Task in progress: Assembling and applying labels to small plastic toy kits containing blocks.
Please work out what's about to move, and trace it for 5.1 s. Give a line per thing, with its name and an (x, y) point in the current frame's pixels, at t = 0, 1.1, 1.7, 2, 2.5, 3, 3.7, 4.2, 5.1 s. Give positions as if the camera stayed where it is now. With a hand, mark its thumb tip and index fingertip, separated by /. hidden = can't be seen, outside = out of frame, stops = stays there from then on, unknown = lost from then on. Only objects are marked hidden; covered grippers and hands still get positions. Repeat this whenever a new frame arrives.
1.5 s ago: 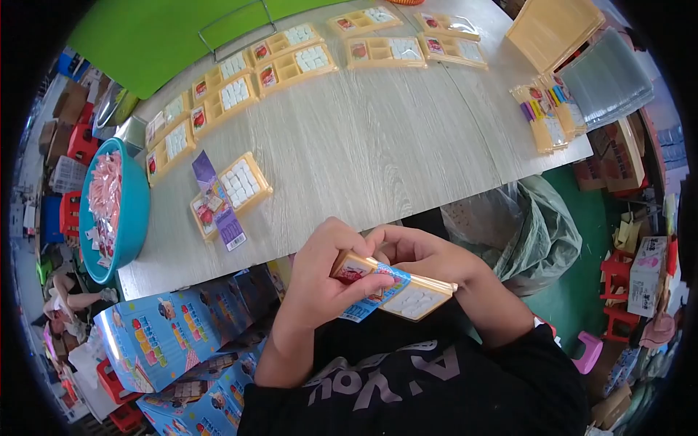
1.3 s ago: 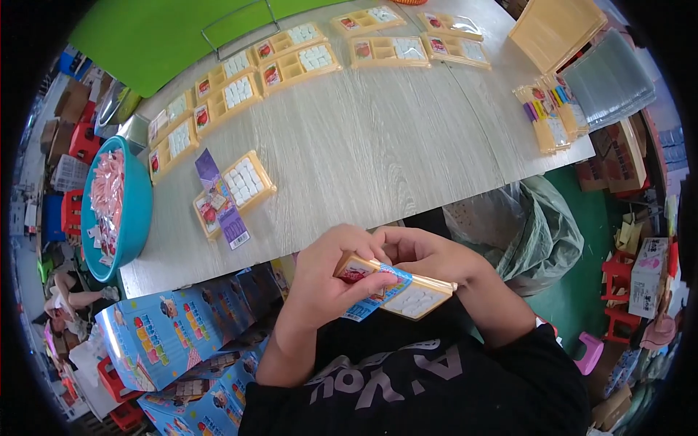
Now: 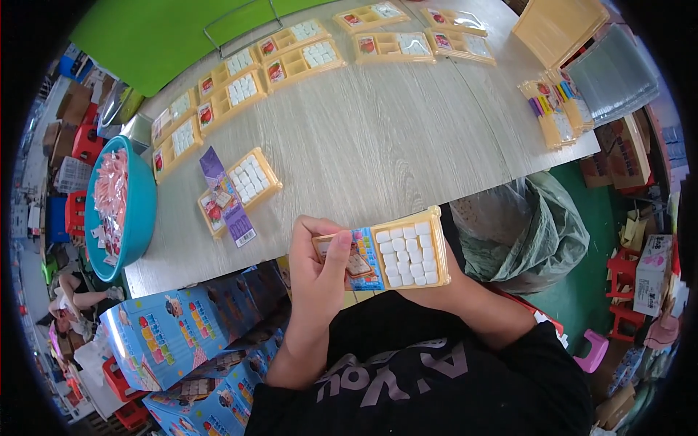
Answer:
yellow toy kit with blue label: (382, 255) (488, 144) (554, 111) stops
yellow toy kit with purple label: (239, 193) (239, 193) (247, 202) (328, 198) (345, 197) (347, 195) (328, 238) (369, 244) (370, 243)
left hand: (341, 231)/(334, 232) (261, 202)/(256, 182) (222, 212)/(199, 203) (306, 203)/(280, 180) (325, 205)/(297, 175) (296, 187)/(263, 167) (292, 221)/(279, 199) (318, 245)/(303, 220) (336, 240)/(310, 224)
right hand: (378, 271)/(366, 243) (492, 184)/(515, 157) (543, 123)/(563, 113) (413, 226)/(414, 178) (379, 223)/(371, 189) (387, 222)/(377, 186) (372, 199)/(369, 146) (353, 183)/(346, 157) (336, 235)/(328, 195)

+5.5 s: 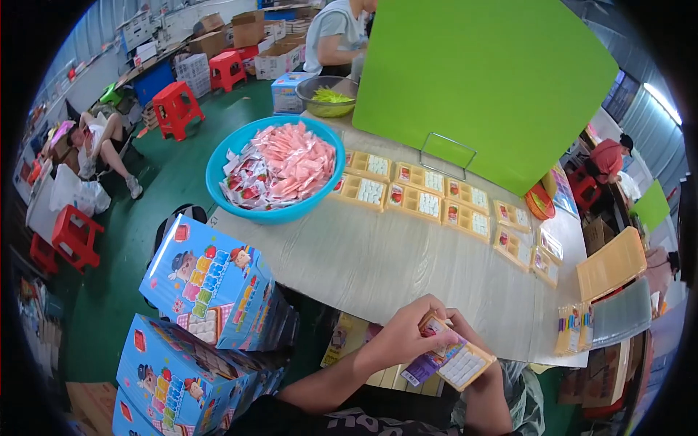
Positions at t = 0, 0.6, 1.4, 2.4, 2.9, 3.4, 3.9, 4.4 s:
yellow toy kit with purple label: (454, 351) (424, 293) (444, 321) (461, 350) (571, 324) stops
yellow toy kit with white blocks: (544, 266) (544, 266) (544, 266) (544, 266) (544, 266) (544, 266) (542, 267) (540, 289)
sticker label sheet: (369, 351) (369, 351) (369, 351) (369, 351) (369, 351) (389, 367) stops
left hand: (452, 336)/(439, 319) (409, 275)/(402, 270) (429, 298)/(426, 300) (466, 325)/(464, 316) (377, 356)/(377, 353) (338, 332)/(329, 318) (350, 349)/(336, 327) (345, 347)/(332, 323)
right hand: (437, 338)/(434, 315) (417, 356)/(422, 342) (439, 336)/(445, 321) (469, 376)/(487, 356) (577, 327)/(585, 333) (579, 327)/(591, 329) (541, 272)/(549, 260) (536, 302)/(544, 293)

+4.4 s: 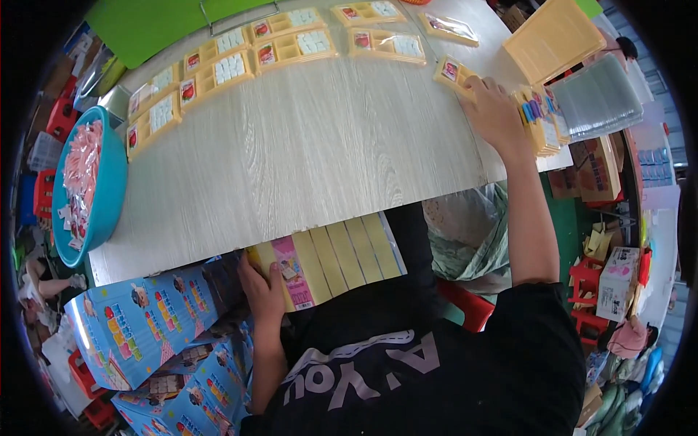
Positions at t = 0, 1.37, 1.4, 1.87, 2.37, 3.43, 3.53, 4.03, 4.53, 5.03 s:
yellow toy kit with white blocks: (464, 83) (417, 120) stops
pink label strip: (292, 272) (288, 265) (288, 265) (291, 264) (288, 266) (336, 276) (354, 234) (402, 115) (402, 119) (422, 125)
left hand: (273, 266)/(245, 252) (261, 264)/(246, 254) (261, 264)/(246, 254) (265, 264)/(249, 252) (262, 264)/(245, 250) (291, 248)/(294, 236) (308, 196)/(307, 192) (395, 79)/(380, 80) (398, 86)/(380, 84) (420, 95)/(405, 90)
right hand: (466, 100)/(472, 86) (307, 318)/(301, 309) (307, 318)/(301, 309) (310, 316)/(307, 308) (312, 286)/(310, 280) (404, 315)/(401, 305) (415, 288)/(412, 275) (425, 177)/(421, 160) (419, 184)/(411, 165) (429, 177)/(427, 169)

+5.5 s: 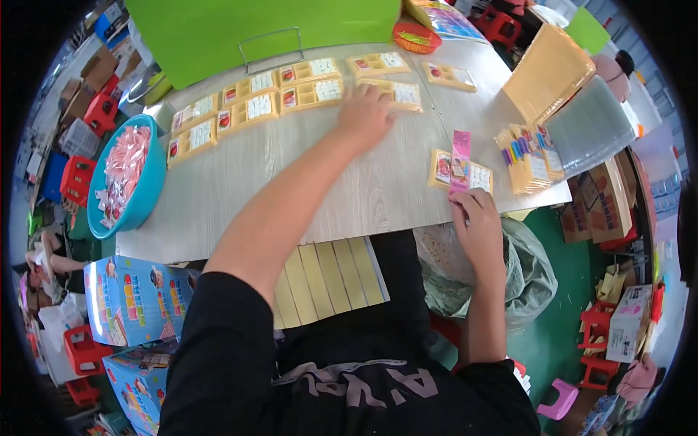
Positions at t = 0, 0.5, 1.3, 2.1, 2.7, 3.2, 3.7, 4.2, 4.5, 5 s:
yellow toy kit with white blocks: (389, 95) (388, 164) (395, 166) stops
yellow label strip: hidden hidden (270, 292) (269, 295) (267, 293) (266, 294) (268, 293) (272, 289) (270, 290) (319, 278)
left hand: (396, 118)/(389, 97) (383, 199)/(384, 172) (264, 312)/(272, 309) (266, 314)/(270, 303) (262, 313)/(267, 301) (259, 315)/(268, 303) (262, 313)/(268, 302) (260, 317)/(267, 307) (268, 312)/(267, 305) (267, 321)/(268, 319)
right hand: (459, 206)/(458, 199) (471, 203)/(471, 191) (282, 335)/(272, 322) (279, 342)/(273, 327) (278, 341)/(275, 332) (278, 341)/(275, 334) (277, 328)/(277, 323) (284, 276)/(285, 269) (286, 284)/(286, 278) (367, 269)/(367, 269)

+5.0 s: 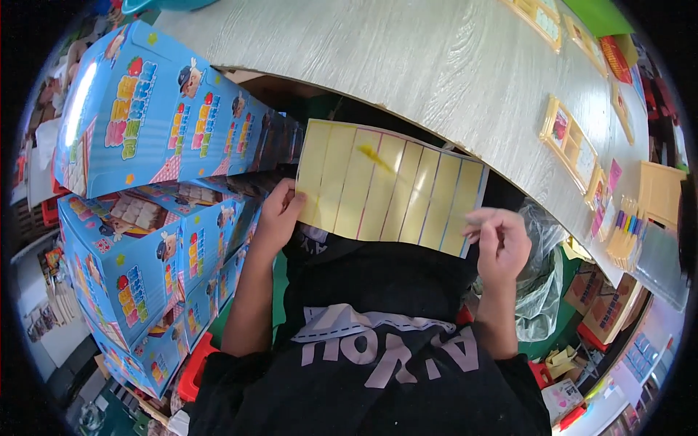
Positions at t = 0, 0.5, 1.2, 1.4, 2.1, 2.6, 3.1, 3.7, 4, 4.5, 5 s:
yellow label strip: (409, 183) (399, 262) (519, 130) (542, 117) (521, 132) (525, 126) (539, 132) (567, 144) stops
sticker label sheet: (389, 187) (432, 195) (432, 195) (432, 195) (432, 195) (432, 195) (432, 195) (410, 184) (401, 181) (405, 199) (368, 200)
left hand: (304, 195)/(305, 193) (342, 277)/(350, 207) (574, 75)/(572, 45) (591, 97)/(597, 77) (570, 110)/(580, 94) (569, 110)/(583, 98) (581, 116)/(592, 108) (454, 243)/(463, 226) (423, 247)/(450, 204) (424, 244)/(443, 220) (292, 228)/(296, 168)
right hand: (487, 219)/(485, 218) (492, 282)/(507, 282) (542, 233)/(557, 227) (549, 209)/(565, 195) (536, 198)/(543, 184) (530, 195)/(538, 176) (523, 203)/(544, 187) (460, 217)/(486, 194) (461, 217)/(488, 193) (469, 231)/(489, 208) (449, 300)/(461, 248)

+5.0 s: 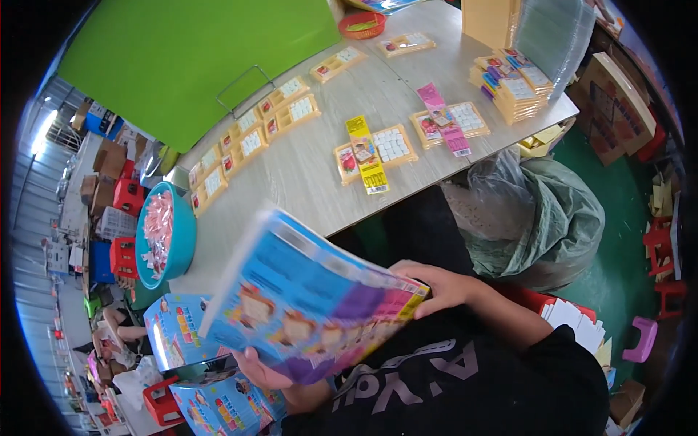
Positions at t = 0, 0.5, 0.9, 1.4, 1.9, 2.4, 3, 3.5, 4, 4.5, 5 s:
sticker label sheet: (311, 305) (361, 282) (373, 279) (375, 270) (393, 259) (389, 252) (391, 252) (426, 271) (420, 279) (397, 284) (388, 279)
left hand: (284, 342)/(264, 316) (293, 321)/(290, 312) (314, 317)/(315, 326) (316, 285)/(300, 275) (378, 214)/(360, 193) (327, 228)/(324, 222) (364, 269)/(358, 246) (415, 261)/(405, 251) (392, 275)/(376, 256) (394, 258)/(379, 248) (409, 239)/(401, 240)
right hand: (414, 314)/(387, 279) (424, 239)/(424, 221) (444, 292)/(434, 276) (452, 284)/(445, 275) (457, 213)/(454, 207) (444, 247)/(444, 234) (443, 242)/(443, 234) (450, 257)/(452, 240) (457, 240)/(466, 240) (437, 247)/(439, 238) (423, 238)/(423, 226)

